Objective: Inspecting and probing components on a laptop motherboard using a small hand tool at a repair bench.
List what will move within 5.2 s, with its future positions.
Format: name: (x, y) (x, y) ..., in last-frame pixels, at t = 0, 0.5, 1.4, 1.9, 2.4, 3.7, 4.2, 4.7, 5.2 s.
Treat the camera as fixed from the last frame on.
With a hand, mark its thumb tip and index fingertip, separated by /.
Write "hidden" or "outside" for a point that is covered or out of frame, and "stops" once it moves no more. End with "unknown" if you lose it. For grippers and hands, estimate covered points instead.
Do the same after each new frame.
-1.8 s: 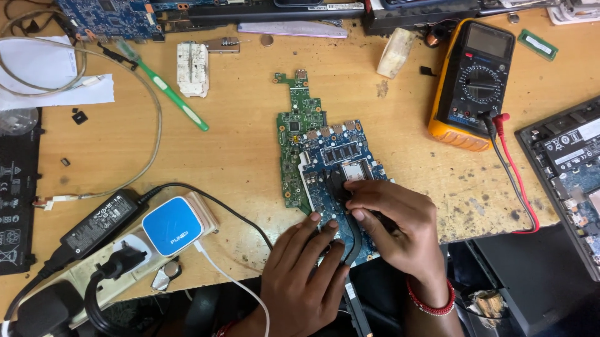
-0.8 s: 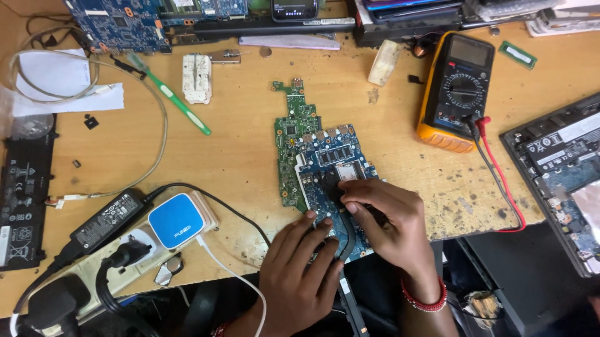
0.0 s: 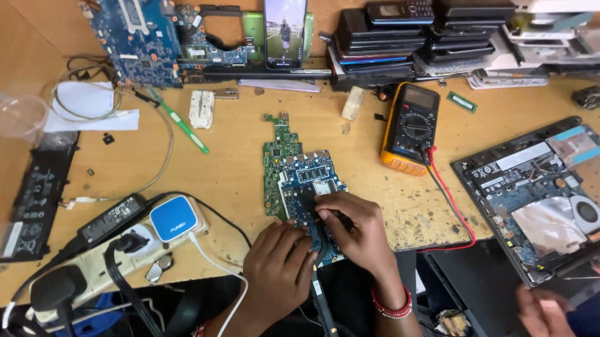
black tweezers: (314, 203) (314, 203) (318, 233) (318, 203) (312, 203) stops
left hand: (314, 249)/(312, 245) (304, 252)/(309, 244) (288, 235)/(291, 231) (302, 241)/(293, 217) (306, 250)/(306, 236) stops
right hand: (320, 212)/(315, 208) (320, 213)/(315, 213) (330, 233)/(327, 242) (321, 214)/(318, 210) (320, 212)/(315, 211) stops

